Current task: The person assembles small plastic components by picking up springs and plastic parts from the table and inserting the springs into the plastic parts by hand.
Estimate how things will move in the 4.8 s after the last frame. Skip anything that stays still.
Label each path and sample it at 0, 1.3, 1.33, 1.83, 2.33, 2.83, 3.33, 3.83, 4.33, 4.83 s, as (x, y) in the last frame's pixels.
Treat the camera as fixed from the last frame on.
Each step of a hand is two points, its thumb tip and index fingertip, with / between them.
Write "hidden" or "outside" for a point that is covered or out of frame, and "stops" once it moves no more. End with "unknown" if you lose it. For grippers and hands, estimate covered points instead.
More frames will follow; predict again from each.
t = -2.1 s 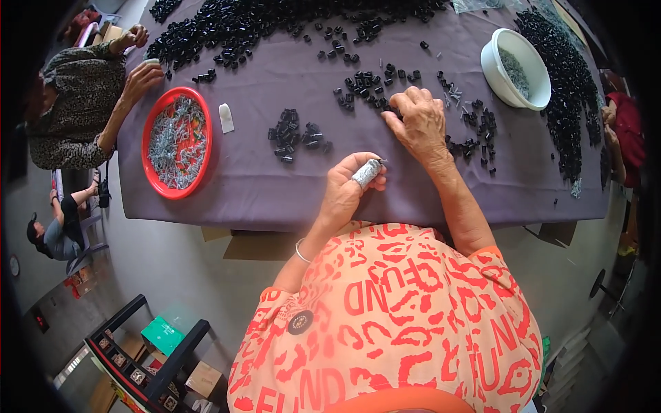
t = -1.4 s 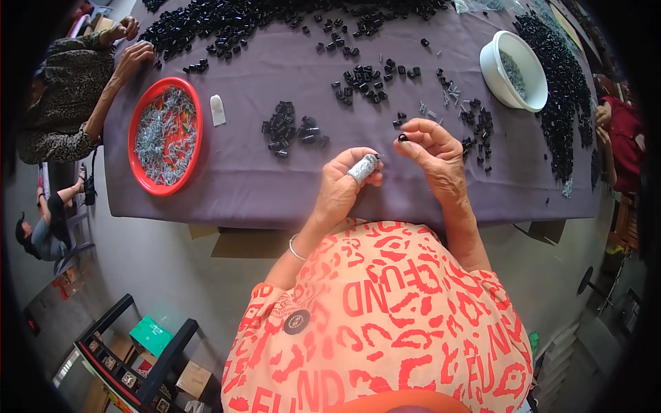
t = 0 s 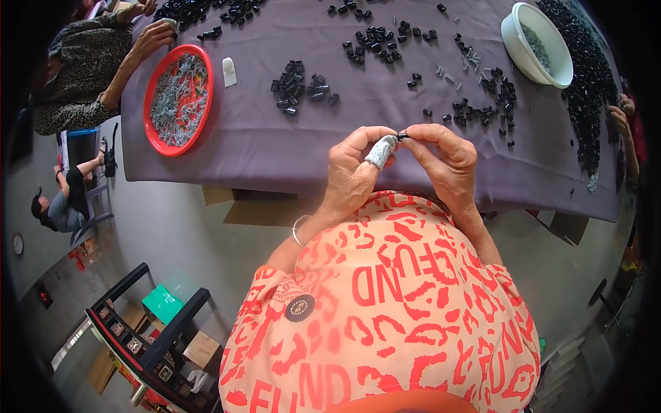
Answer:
small black plastic part: (398, 137) (390, 121) (390, 122) hidden hidden hidden hidden hidden hidden hidden
small black plastic cap: (404, 134) (396, 120) (395, 121) hidden hidden hidden hidden hidden hidden hidden
small metal spring: (449, 77) (449, 77) (449, 77) (449, 77) (449, 77) (449, 77) (449, 77) (452, 75) (455, 73) (457, 103)
left hand: (389, 144)/(392, 133) (373, 122)/(381, 107) (372, 123)/(378, 107) (389, 118)/(390, 119) (386, 126)/(390, 122) (373, 130)/(369, 111) (375, 129)/(378, 118) (316, 101)/(314, 88) (387, 133)/(392, 118) (413, 114)/(419, 108)
right hand: (410, 144)/(408, 132) (400, 124)/(396, 103) (399, 124)/(396, 103) (399, 124)/(391, 101) (380, 125)/(371, 92) (335, 137)/(327, 99) (347, 129)/(344, 96) (450, 84)/(453, 81) (456, 80)/(458, 75) (461, 111)/(464, 106)

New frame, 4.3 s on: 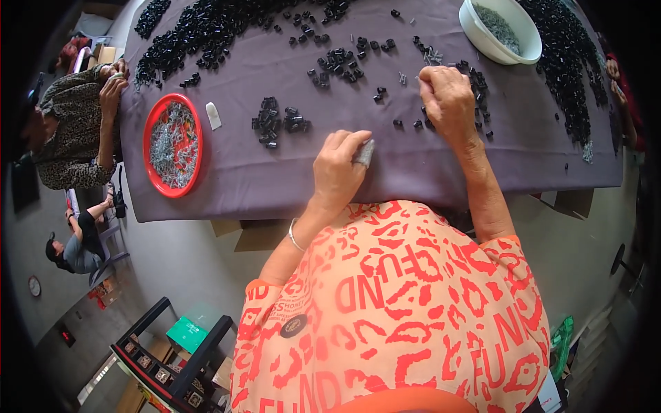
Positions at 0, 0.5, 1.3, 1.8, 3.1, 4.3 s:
small metal spring: (418, 77) (423, 107) hidden hidden (373, 132) (364, 128)
small black plastic part: (398, 123) hidden hidden hidden (365, 130) (358, 127)
left hand: (365, 149)/(366, 135) (388, 126)/(392, 118) (377, 133)/(380, 129) (365, 127)/(368, 124) (363, 135)/(366, 129) (347, 133)/(351, 126)
right hand: (421, 84)/(421, 79) (430, 114)/(431, 109) (393, 130)/(390, 124) (385, 131)/(381, 124) (382, 132)/(383, 130) (430, 114)/(427, 105)

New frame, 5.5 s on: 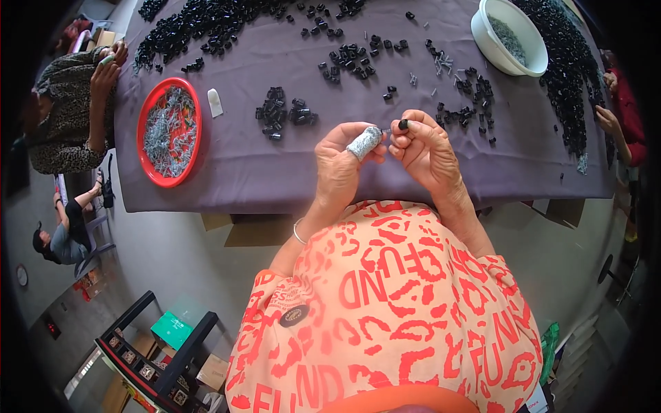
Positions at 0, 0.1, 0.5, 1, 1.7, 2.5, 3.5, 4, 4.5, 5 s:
small black plastic cap: (403, 124) (404, 126) (405, 125) (411, 122) (393, 135) (387, 138) (384, 136) (381, 134) (378, 133) hidden
right hand: (414, 125)/(406, 118) (414, 126)/(407, 118) (414, 127)/(406, 117) (419, 123)/(409, 113) (399, 139)/(397, 126) (394, 142)/(391, 132) (391, 140)/(388, 131) (388, 137)/(383, 116) (384, 140)/(380, 119) (379, 147)/(373, 121)

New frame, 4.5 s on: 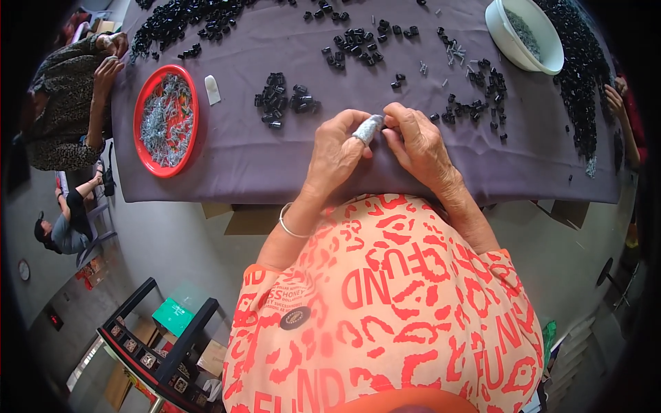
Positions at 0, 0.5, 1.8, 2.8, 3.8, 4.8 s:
small black plastic part: hidden hidden hidden hidden (443, 99) (403, 116)
left hand: (370, 133)/(371, 121) (375, 128)/(375, 126) (370, 131)/(373, 130) (372, 131)/(377, 122) (387, 120)/(388, 106) (389, 120)/(397, 111)
right hand: (390, 130)/(386, 109) (385, 138)/(379, 110) (345, 144)/(338, 106) (423, 95)/(426, 90) (447, 102)/(446, 96) (411, 127)/(414, 116)

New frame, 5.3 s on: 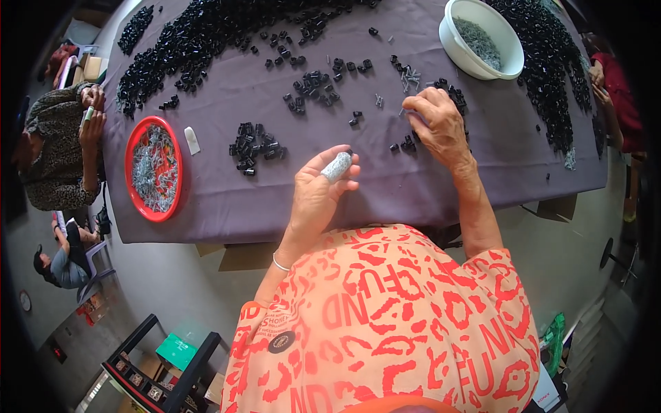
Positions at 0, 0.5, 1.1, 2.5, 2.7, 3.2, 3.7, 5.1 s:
small black plastic part: (350, 153) (346, 153) (345, 164) (339, 166) (337, 166) (332, 164) (343, 163) (436, 137)
small metal spring: (403, 110) (387, 121) (349, 161) (343, 164) (343, 164) hidden hidden (431, 136)
left hand: (338, 159)/(345, 148) (336, 159)/(341, 148) (336, 172)/(340, 156) (332, 173)/(335, 162) unknown
right hand: (413, 113)/(410, 105) (394, 123)/(395, 119) (360, 162)/(359, 158) (351, 164)/(350, 156) (349, 164)/(348, 159) (341, 164)/(341, 162) (349, 168)/(344, 159) (443, 141)/(440, 129)

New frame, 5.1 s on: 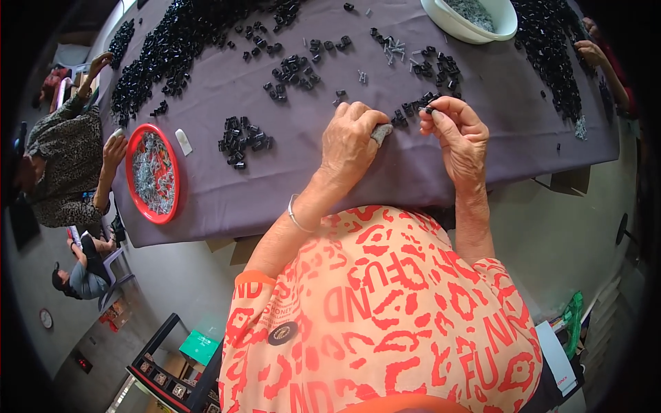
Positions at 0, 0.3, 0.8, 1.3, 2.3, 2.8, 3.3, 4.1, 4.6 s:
small black plastic part: (429, 109) (440, 101) (435, 98) (409, 103) (390, 115) (365, 116) (345, 139) (343, 160) (340, 157)
small metal spring: (422, 108) (434, 100) (428, 98) (403, 104) (373, 114) (358, 119) (350, 133) (334, 161) (331, 158)
bunch of black plastic parts: (292, 76) (292, 76) (292, 76) (312, 97) (318, 111) stops
left hand: (379, 132)/(383, 120) (383, 126)/(383, 114) (342, 99)/(328, 74) (347, 129)/(319, 90) (320, 84)/(320, 75) (335, 148)/(336, 142) (322, 164)/(327, 152) (314, 179)/(317, 155) (307, 168)/(315, 153)
right hand: (437, 113)/(432, 100) (448, 105)/(444, 93) (444, 102)/(439, 89) (416, 105)/(410, 95) (396, 116)/(391, 107) (370, 117)/(366, 110) (349, 138)/(345, 131) (353, 164)/(344, 157) (350, 161)/(342, 153)

